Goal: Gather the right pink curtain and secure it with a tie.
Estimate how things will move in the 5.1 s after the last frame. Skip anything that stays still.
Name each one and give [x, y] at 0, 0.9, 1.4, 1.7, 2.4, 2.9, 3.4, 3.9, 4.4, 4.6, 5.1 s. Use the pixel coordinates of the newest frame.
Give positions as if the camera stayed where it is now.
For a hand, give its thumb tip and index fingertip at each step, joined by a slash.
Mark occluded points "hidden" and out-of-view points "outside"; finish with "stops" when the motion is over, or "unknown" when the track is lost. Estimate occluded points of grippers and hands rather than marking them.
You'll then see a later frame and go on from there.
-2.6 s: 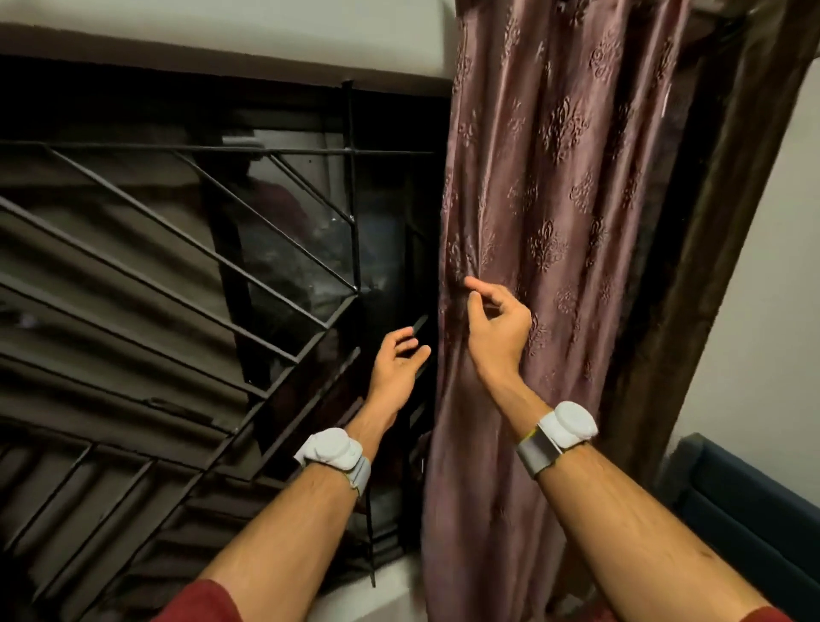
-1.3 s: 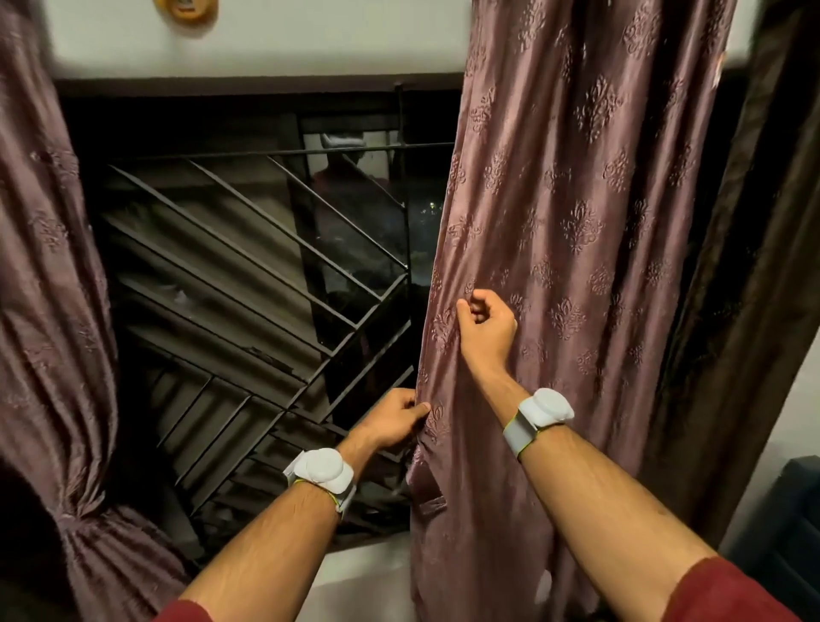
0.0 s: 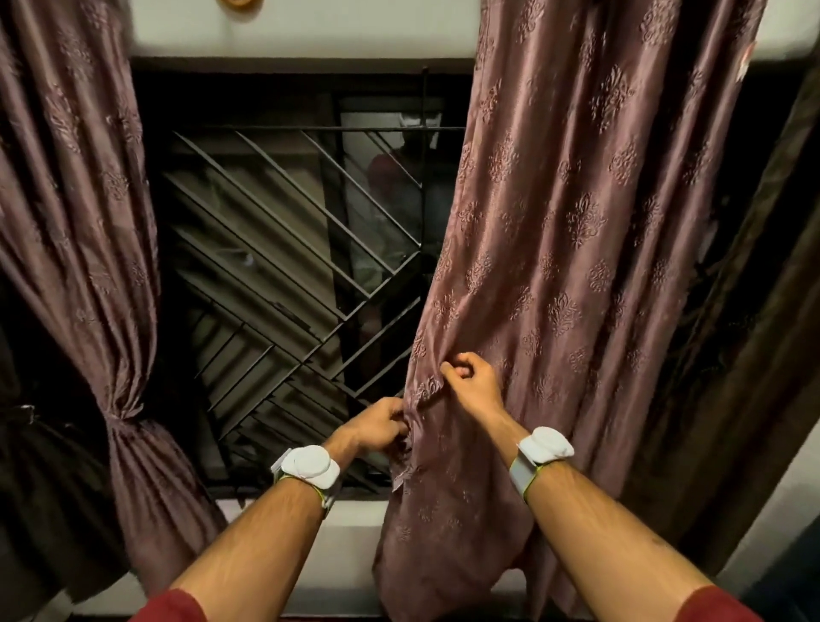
pink embossed curtain: [564, 282] [545, 309] [542, 305] [552, 302] [536, 303] [522, 312] [522, 311] [528, 319] [533, 313] [518, 311] [530, 322]
pink fabric curtain tie: [401, 462] [384, 473] [379, 462] hidden hidden hidden hidden hidden hidden hidden hidden
left hand: [398, 433]/[415, 431] [380, 496]/[400, 482] [370, 489]/[393, 484] [400, 467]/[403, 467] [397, 446]/[404, 442] [355, 431]/[369, 427] [352, 440]/[365, 436] [348, 438]/[360, 433] [346, 446]/[361, 438] [325, 438]/[338, 435] [383, 441]/[382, 456]
right hand: [445, 367]/[450, 365] [397, 467]/[401, 459] [405, 470]/[416, 477] [401, 481]/[414, 485] [387, 479]/[401, 488] [397, 431]/[434, 410] [370, 428]/[387, 401] [380, 438]/[393, 417] [357, 445]/[354, 432] [363, 452]/[364, 446] [387, 466]/[381, 459]

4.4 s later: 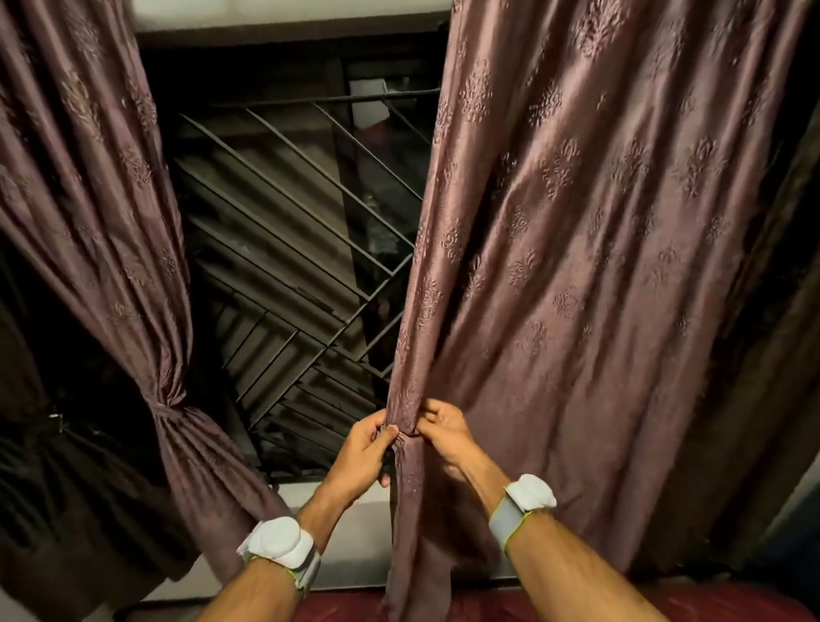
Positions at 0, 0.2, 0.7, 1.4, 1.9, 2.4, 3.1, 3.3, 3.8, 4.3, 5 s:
pink embossed curtain: [577, 276] [560, 275] [576, 284] [564, 274] [558, 275] [563, 275] [555, 273] [557, 273] [566, 273] [547, 273] [570, 275]
left hand: [396, 423]/[410, 414] [373, 416]/[385, 413] [435, 414]/[432, 429] [406, 421]/[415, 445] [403, 410]/[404, 420] [424, 416]/[420, 446] [410, 410]/[408, 428] [429, 410]/[425, 431] [435, 414]/[435, 446] [411, 412]/[420, 404] [437, 413]/[448, 441]
right hand: [405, 421]/[400, 409] [411, 427]/[412, 421] [438, 439]/[434, 433] [417, 414]/[418, 404] [410, 430]/[414, 424] [446, 431]/[477, 403] [422, 424]/[431, 425] [436, 435]/[437, 428] [462, 414]/[504, 387] [431, 419]/[440, 415] [448, 438]/[446, 424]

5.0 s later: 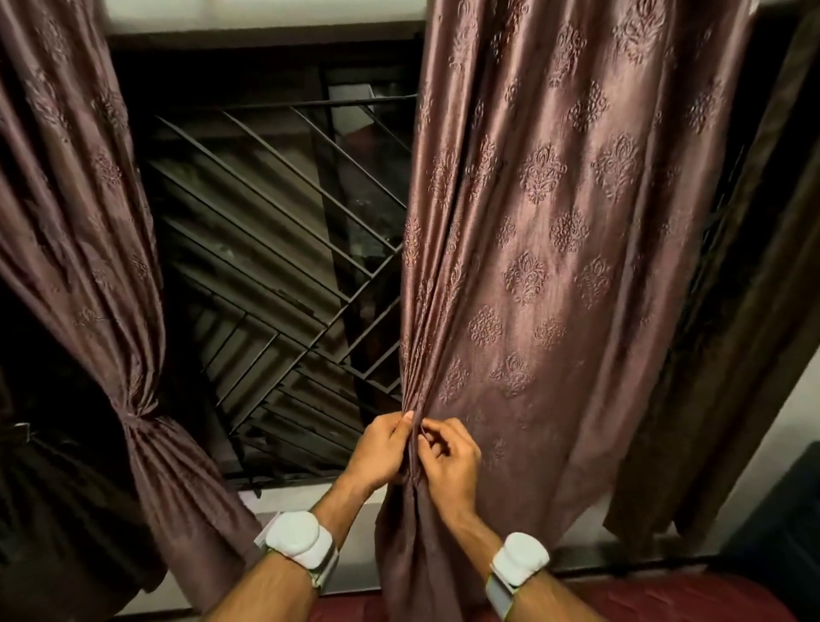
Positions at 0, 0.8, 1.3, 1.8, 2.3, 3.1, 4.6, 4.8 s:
pink embossed curtain: [538, 276] [538, 275] [510, 275] [516, 277] [493, 277] [510, 280] [484, 287] [489, 289]
left hand: [412, 411]/[422, 438] [405, 418]/[414, 438] [398, 406]/[397, 417] [419, 407]/[413, 433] [412, 408]/[412, 415] [426, 413]/[421, 441] [438, 413]/[432, 425] [476, 416]/[463, 426]
right hand: [423, 436]/[420, 422] [422, 416]/[422, 399] [408, 428]/[413, 424] [444, 419]/[459, 400] [434, 420]/[440, 413] [442, 411]/[460, 393] [460, 427]/[472, 429] [477, 443]/[475, 440]

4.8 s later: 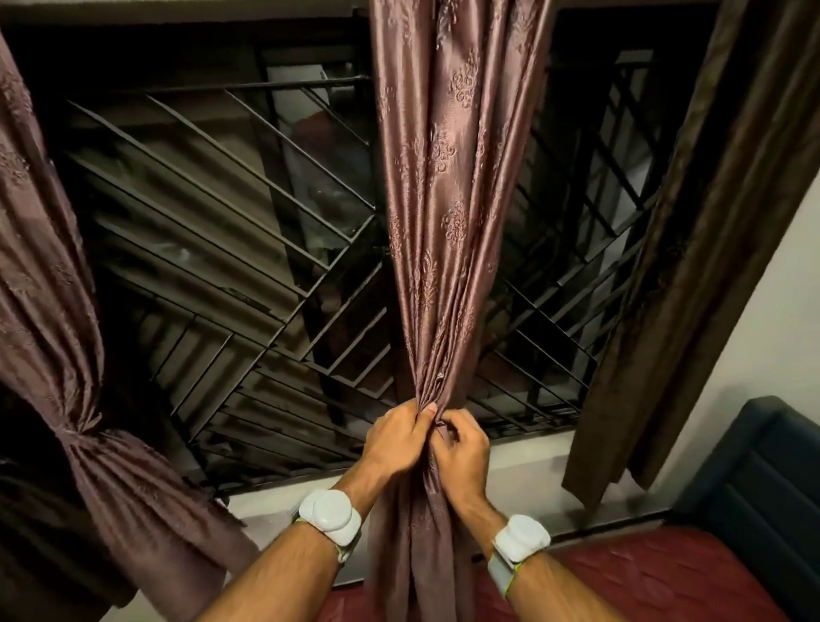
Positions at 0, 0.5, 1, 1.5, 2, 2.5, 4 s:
pink embossed curtain: [442, 276] [444, 270] [445, 276] [441, 275] [431, 276] [426, 272] [424, 272]
pink fabric curtain tie: hidden hidden hidden [454, 406] [455, 415] [446, 405] [438, 398]
left hand: [435, 404]/[423, 415] [444, 405]/[446, 425] [444, 396]/[438, 407] [443, 399]/[445, 419] [430, 393]/[431, 416] [425, 390]/[428, 412] [430, 373]/[435, 384]
right hand: [438, 430]/[435, 427] [462, 408]/[482, 392] [449, 421]/[452, 415] [471, 412]/[467, 394] [462, 408]/[462, 415] [473, 401]/[463, 399] [455, 421]/[453, 423]

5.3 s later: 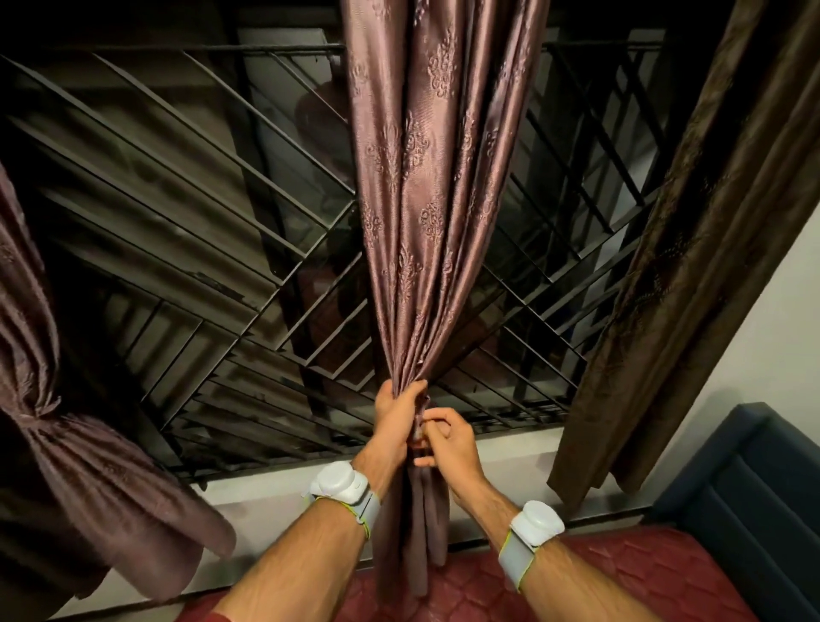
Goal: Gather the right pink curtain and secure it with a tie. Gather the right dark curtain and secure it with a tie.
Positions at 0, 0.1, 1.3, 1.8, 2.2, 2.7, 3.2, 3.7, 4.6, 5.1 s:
pink embossed curtain: [423, 263] [425, 266] [447, 214] stops
pink fabric curtain tie: [420, 413] [422, 418] [454, 363] stops
dark brown curtain: [698, 257] [698, 257] [698, 257] [698, 257] outside outside [793, 178] [761, 176] [717, 197] [726, 202]
left hand: [423, 386]/[418, 384] [426, 392]/[420, 385] [546, 356]/[554, 361] [602, 337]/[610, 339] [593, 323]/[597, 328] [641, 278]/[601, 255] [638, 286]/[625, 281] [603, 316]/[605, 318] [571, 323]/[570, 315] [625, 321]/[609, 322]
right hand: [425, 425]/[420, 419] [422, 418]/[425, 411] [586, 355]/[579, 348] [684, 278]/[698, 243] [672, 225]/[693, 185] [647, 219]/[639, 188] [646, 271]/[648, 281] [639, 283]/[641, 277] [602, 321]/[612, 320] [601, 335]/[603, 334]

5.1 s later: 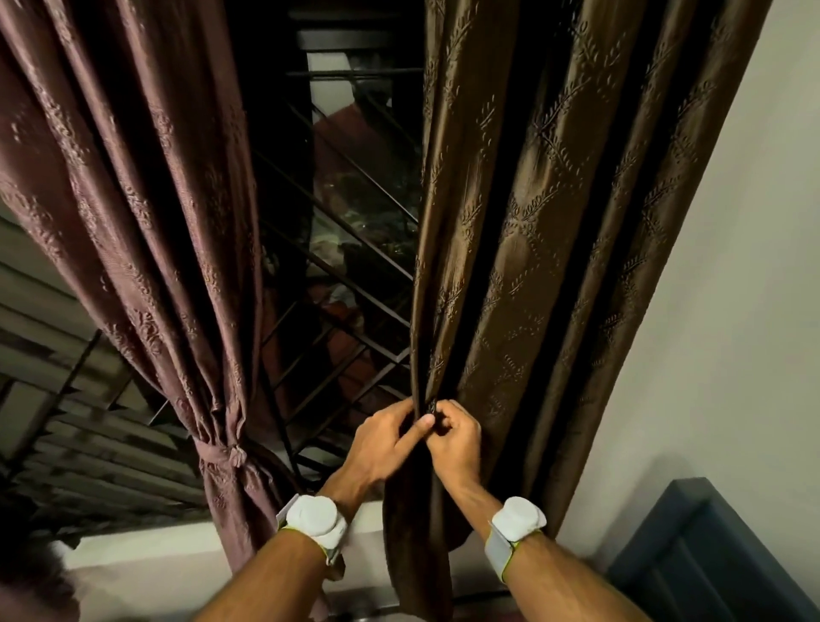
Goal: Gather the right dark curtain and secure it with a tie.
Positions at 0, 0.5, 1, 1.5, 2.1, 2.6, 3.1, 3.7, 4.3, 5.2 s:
dark brown curtain: [538, 269] [539, 272] [541, 273] [533, 270] [537, 274] [540, 269] [533, 267] [513, 266] [539, 267] [532, 268]
left hand: [429, 414]/[428, 408] [413, 404]/[417, 412] [405, 402]/[403, 403] [419, 401]/[423, 401] [423, 403]/[414, 417] [429, 410]/[430, 411] [414, 412]/[423, 423] [409, 404]/[413, 421] [442, 412]/[446, 419] [443, 403]/[443, 419]
right hand: [425, 421]/[426, 421] [449, 406]/[499, 377] [420, 421]/[425, 418] [438, 412]/[460, 388] [431, 417]/[437, 418] [459, 418]/[497, 393] [435, 405]/[447, 384] [436, 405]/[450, 401] [450, 431]/[489, 398] [437, 431]/[435, 426]

